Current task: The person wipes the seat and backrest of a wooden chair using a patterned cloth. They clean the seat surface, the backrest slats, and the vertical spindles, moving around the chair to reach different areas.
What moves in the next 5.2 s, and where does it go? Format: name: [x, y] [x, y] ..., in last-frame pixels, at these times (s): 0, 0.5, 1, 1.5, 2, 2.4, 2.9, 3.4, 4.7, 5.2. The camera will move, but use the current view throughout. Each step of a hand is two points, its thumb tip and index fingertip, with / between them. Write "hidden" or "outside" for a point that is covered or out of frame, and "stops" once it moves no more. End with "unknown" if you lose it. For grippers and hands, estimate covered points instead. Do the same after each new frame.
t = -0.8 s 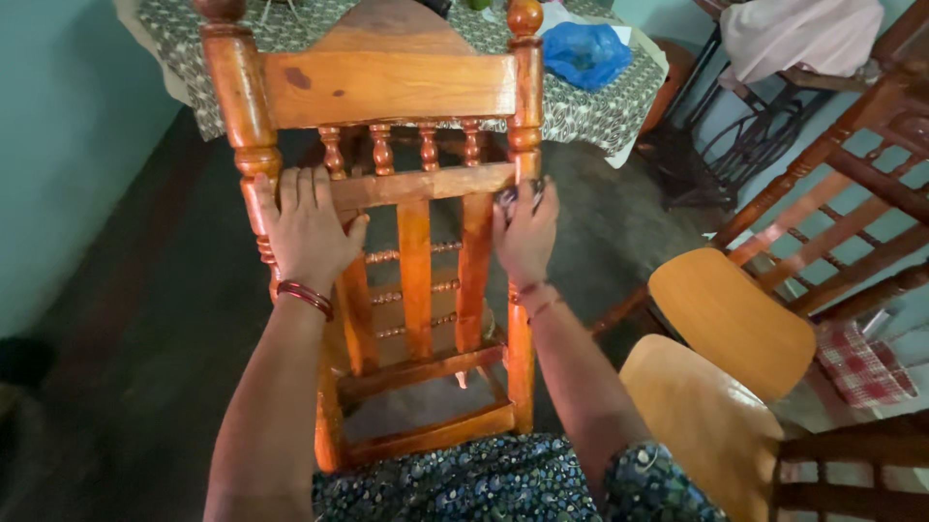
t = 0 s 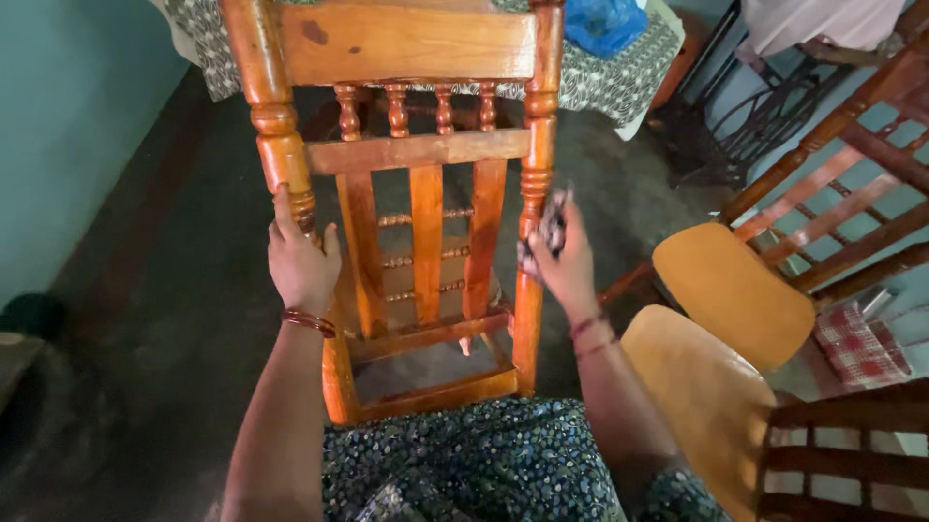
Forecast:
dark patterned cloth: [546, 232] [528, 211] [533, 305] [527, 349] [383, 334] [403, 332] [446, 321] [359, 239] [295, 229] [296, 248]
left hand: [333, 228]/[274, 183] [324, 235]/[269, 196] [334, 259]/[281, 225] [344, 281]/[294, 239] [344, 288]/[293, 247] [338, 289]/[294, 251] [335, 286]/[274, 260] [331, 281]/[274, 254] [309, 287]/[283, 260] [256, 290]/[306, 263]
right hand: [533, 242]/[552, 206] [503, 231]/[545, 193] [506, 313]/[552, 287] [508, 356]/[543, 339] [384, 356]/[392, 333] [411, 351]/[402, 338] [437, 326]/[449, 312] [353, 269]/[340, 238] [275, 217]/[289, 194] [274, 281]/[290, 226]

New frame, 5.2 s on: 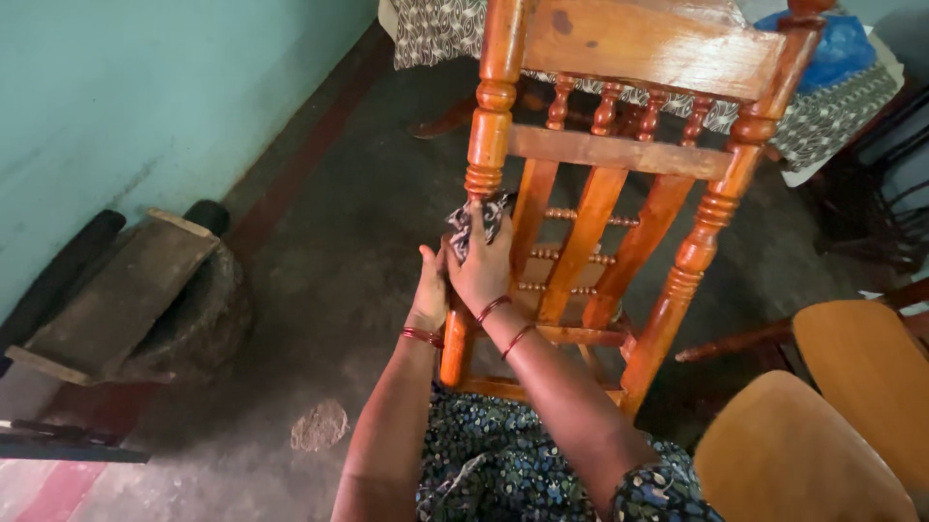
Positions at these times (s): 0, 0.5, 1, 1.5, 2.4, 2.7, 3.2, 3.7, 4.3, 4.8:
dark patterned cloth: [476, 222] [464, 331] [516, 218] outside outside outside [748, 39] outside [773, 107] [737, 184]
left hand: [422, 249]/[464, 237] [445, 307]/[453, 291] [468, 218]/[448, 201] [490, 202]/[475, 209] [492, 204]/[475, 208] [490, 200]/[473, 202] [491, 198]/[472, 193] [489, 195]/[471, 190] [489, 199]/[471, 200] [488, 198]/[469, 200]
right hand: [446, 245]/[479, 201] [445, 362]/[443, 332] [500, 258]/[504, 239] [473, 48]/outside outside outside [748, 35]/[771, 18] outside [719, 155]/[759, 119] [762, 177]/[772, 175]

